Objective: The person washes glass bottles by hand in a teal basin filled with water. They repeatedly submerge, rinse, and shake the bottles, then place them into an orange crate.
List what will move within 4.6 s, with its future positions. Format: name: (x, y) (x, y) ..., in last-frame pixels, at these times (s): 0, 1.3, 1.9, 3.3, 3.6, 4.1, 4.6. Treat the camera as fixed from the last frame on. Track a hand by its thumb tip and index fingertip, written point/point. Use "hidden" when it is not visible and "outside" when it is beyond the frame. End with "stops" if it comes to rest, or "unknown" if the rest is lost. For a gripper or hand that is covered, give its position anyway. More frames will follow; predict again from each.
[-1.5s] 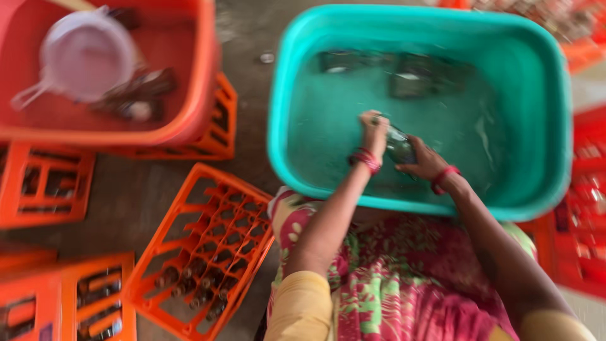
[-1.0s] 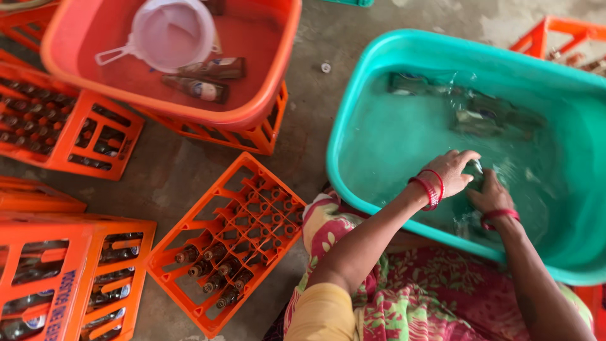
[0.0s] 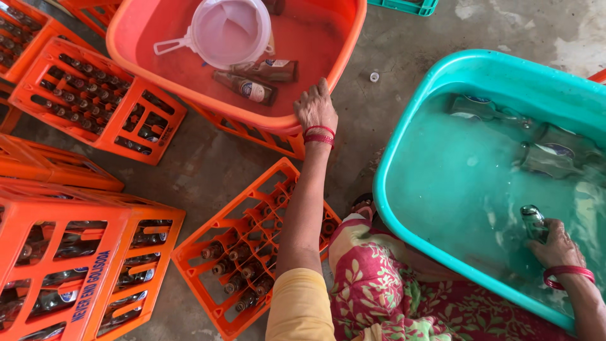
clear glass soda bottle: (538, 228) (526, 229) (507, 234) (591, 234) outside outside outside
left hand: (323, 100)/(320, 81) (351, 118)/(344, 88) (364, 159)/(365, 124) (357, 158)/(355, 125) (360, 155)/(358, 122) (374, 148)/(373, 116) (383, 149)/(383, 116)
right hand: (526, 239)/(547, 218) (513, 229)/(526, 219) (493, 226)/(510, 210) (595, 196)/outside outside outside outside

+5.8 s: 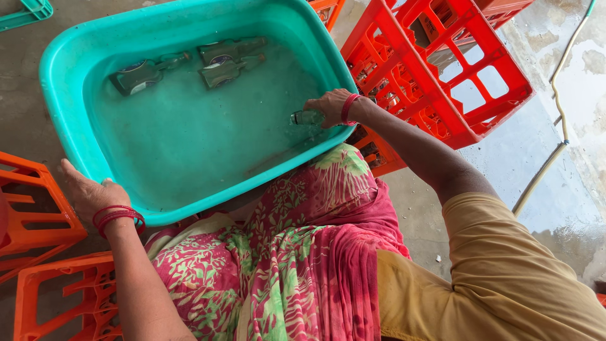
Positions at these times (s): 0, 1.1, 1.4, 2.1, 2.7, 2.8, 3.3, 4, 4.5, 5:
clear glass soda bottle: (320, 117) (336, 109) (337, 110) (339, 111) (341, 113) (339, 113) (279, 100) outside outside outside
left hand: (100, 185)/(61, 162) (99, 183)/(61, 160) (100, 183)/(62, 160) (100, 180)/(62, 157) (101, 176)/(62, 152) (99, 173)/(62, 149) (228, 122)/(228, 108) outside outside (169, 337)/(157, 327)
right hand: (326, 127)/(307, 108) (330, 121)/(315, 98) (330, 122)/(316, 98) (332, 122)/(318, 99) (332, 124)/(317, 102) (330, 126)/(314, 105) (275, 126)/(241, 93) (247, 153)/(239, 138) (254, 161)/(257, 153) (257, 168)/(254, 158)

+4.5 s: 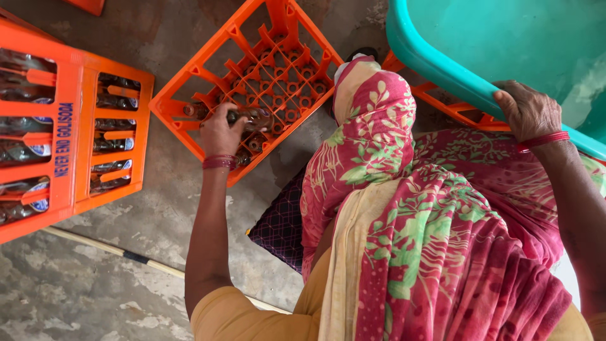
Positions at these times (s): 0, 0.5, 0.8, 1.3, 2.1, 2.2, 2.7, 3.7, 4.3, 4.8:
clear glass soda bottle: (249, 119) (260, 136) hidden hidden hidden hidden hidden hidden hidden hidden
clear glass soda bottle: outside outside outside outside (518, 27) (519, 24) (501, 42) (499, 46) (488, 57) (486, 48)
left hand: (246, 120)/(235, 109) (268, 141)/(268, 128) (273, 121)/(276, 109) (427, 47)/(439, 29) (462, 46)/(464, 23) (468, 43)/(472, 22) (460, 62)/(470, 43) (456, 71)/(463, 48) (463, 73)/(456, 60) (471, 29)/(452, 44)
right hand: (497, 92)/(495, 89) (484, 101)/(485, 91) (524, 65)/(556, 26) (544, 38)/(581, 3) (461, 42)/(472, 20) (462, 43)/(479, 19) (466, 61)/(490, 40) (466, 58)/(483, 26) (456, 85)/(470, 51) (460, 79)/(483, 32)

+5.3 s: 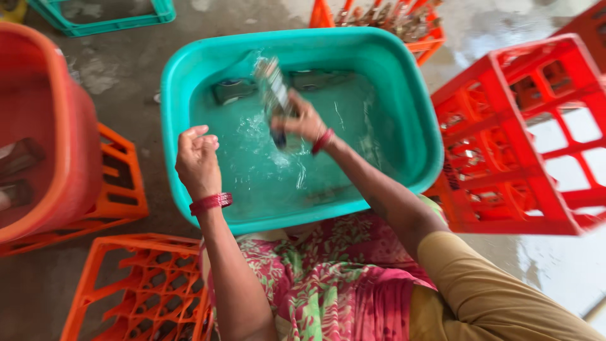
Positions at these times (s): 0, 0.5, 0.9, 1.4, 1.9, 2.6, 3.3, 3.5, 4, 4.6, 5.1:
clear glass soda bottle: (276, 102) (389, 137) (413, 165) (416, 165) (359, 115) (422, 141) (424, 164) (424, 164) (420, 157) (430, 160) (433, 165)
left hand: (208, 138)/(205, 128) (209, 120)/(209, 109) (208, 131)/(211, 119) (218, 133)/(219, 119) (343, 165)/(344, 113) (346, 143)/(341, 114) (310, 134)/(307, 110) (310, 135)/(308, 113) (320, 138)/(319, 119) (323, 144)/(325, 126) (324, 145)/(326, 129)
right hand: (269, 123)/(273, 91) (384, 146)/(385, 122) (408, 176)/(408, 155) (412, 173)/(413, 155) (371, 126)/(352, 105) (405, 141)/(398, 118) (407, 172)/(394, 152) (407, 171)/(394, 155) (404, 160)/(393, 137) (413, 167)/(407, 138) (417, 173)/(411, 148)

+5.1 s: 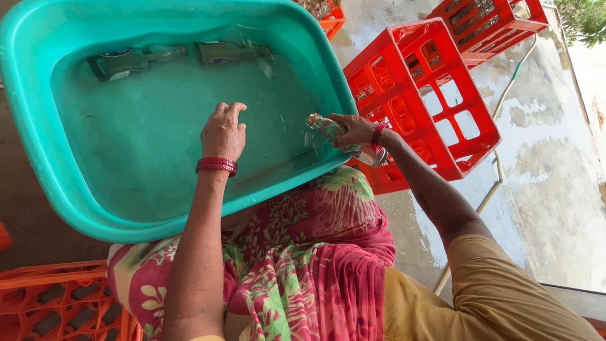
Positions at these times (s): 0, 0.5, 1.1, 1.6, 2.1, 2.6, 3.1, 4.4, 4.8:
clear glass soda bottle: (346, 138) (346, 138) (346, 138) (346, 139) (346, 139) (346, 138) (346, 139) (267, 128) (262, 127)
left hand: (242, 125)/(242, 107) (242, 125)/(241, 107) (243, 126)/(242, 108) (243, 127)/(242, 109) (245, 126)/(244, 109) (245, 126)/(244, 109) (245, 126)/(245, 108) (166, 101)/(156, 78) (168, 103)/(160, 80)
right hand: (334, 146)/(326, 124) (334, 146)/(325, 123) (334, 146)/(325, 123) (334, 147)/(326, 126) (335, 148)/(325, 125) (334, 148)/(325, 130) (334, 149)/(323, 130) (266, 140)/(257, 119) (263, 140)/(254, 116)

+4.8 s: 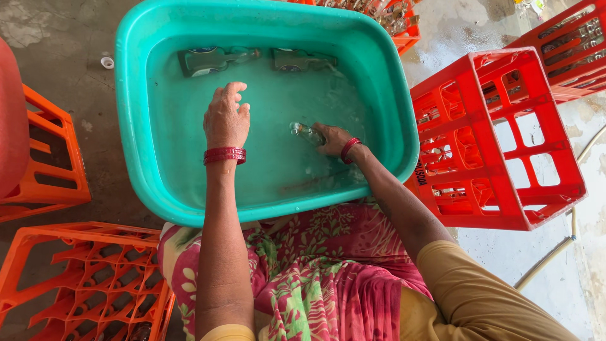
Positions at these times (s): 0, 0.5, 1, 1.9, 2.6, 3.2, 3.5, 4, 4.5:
clear glass soda bottle: (317, 137) (317, 139) (315, 143) (315, 146) (266, 31) (379, 135) (393, 161) stops
left hand: (243, 107)/(242, 88) (243, 109)/(242, 89) (243, 108)/(242, 89) (245, 107)/(244, 88) (227, 93)/(222, 72) (229, 98)/(227, 80) stops
right hand: (316, 150)/(312, 127) (314, 153)/(309, 129) (313, 155)/(307, 135) (314, 160)/(306, 137) (240, 26)/outside (365, 142)/(355, 113) (377, 168)/(365, 142) stops

